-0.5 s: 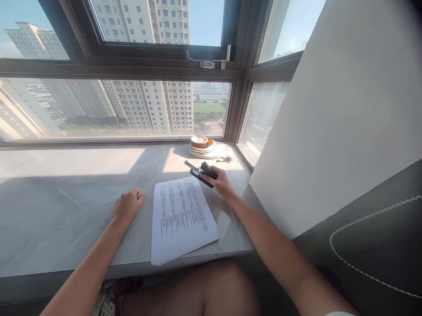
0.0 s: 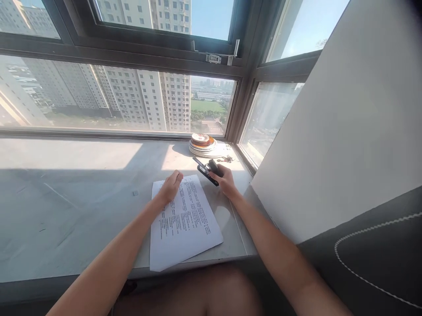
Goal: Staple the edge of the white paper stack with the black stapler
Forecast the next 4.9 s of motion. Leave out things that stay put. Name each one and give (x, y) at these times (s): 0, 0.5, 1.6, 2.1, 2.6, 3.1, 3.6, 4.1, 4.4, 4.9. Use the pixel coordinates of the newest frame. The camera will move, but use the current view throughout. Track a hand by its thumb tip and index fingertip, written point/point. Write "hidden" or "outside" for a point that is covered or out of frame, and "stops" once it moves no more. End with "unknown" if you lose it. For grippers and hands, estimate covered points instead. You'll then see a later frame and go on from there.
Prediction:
black stapler: (210, 171) (198, 179) (198, 179) (199, 180) (199, 182) (198, 183) (202, 181) (198, 187) (198, 182) (209, 169)
white printed paper stack: (183, 220) (183, 220) (183, 220) (183, 220) (183, 220) (183, 220) (183, 220) (183, 220) (183, 220) (177, 211)
left hand: (182, 173)/(179, 180) (171, 164)/(173, 163) (177, 168)/(181, 164) (187, 180)/(187, 176) (189, 184)/(188, 182) (190, 186)/(188, 182) (187, 185)/(190, 183) (191, 196)/(194, 173) (189, 187)/(189, 173) (183, 184)/(184, 177)
right hand: (208, 170)/(211, 171) (196, 184)/(197, 176) (199, 182)/(195, 173) (199, 183)/(195, 175) (199, 185)/(195, 177) (198, 185)/(193, 178) (200, 184)/(198, 176) (196, 193)/(191, 182) (194, 187)/(192, 178) (208, 170)/(209, 164)

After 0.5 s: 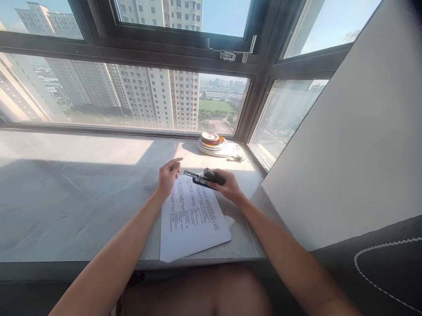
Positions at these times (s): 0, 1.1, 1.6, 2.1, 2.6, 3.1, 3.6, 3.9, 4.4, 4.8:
black stapler: (208, 178) (208, 178) (208, 179) (209, 181) (207, 182) (212, 180) (208, 186) (208, 181) (219, 169) (214, 170)
white printed paper stack: (192, 218) (192, 218) (192, 218) (192, 218) (192, 218) (192, 218) (192, 218) (192, 218) (186, 208) (187, 207)
left hand: (181, 162)/(183, 161) (188, 166)/(191, 162) (197, 179)/(196, 174) (199, 183)/(197, 180) (200, 184)/(197, 181) (197, 183)/(199, 181) (200, 195)/(204, 172) (199, 185)/(199, 172) (192, 182)/(192, 175) (189, 179)/(193, 174)
right hand: (207, 183)/(207, 174) (208, 181)/(205, 172) (208, 182)/(205, 174) (209, 184)/(204, 176) (207, 184)/(203, 177) (210, 183)/(207, 175) (205, 191)/(201, 181) (204, 185)/(202, 176) (218, 169)/(219, 163) (211, 172)/(212, 165)

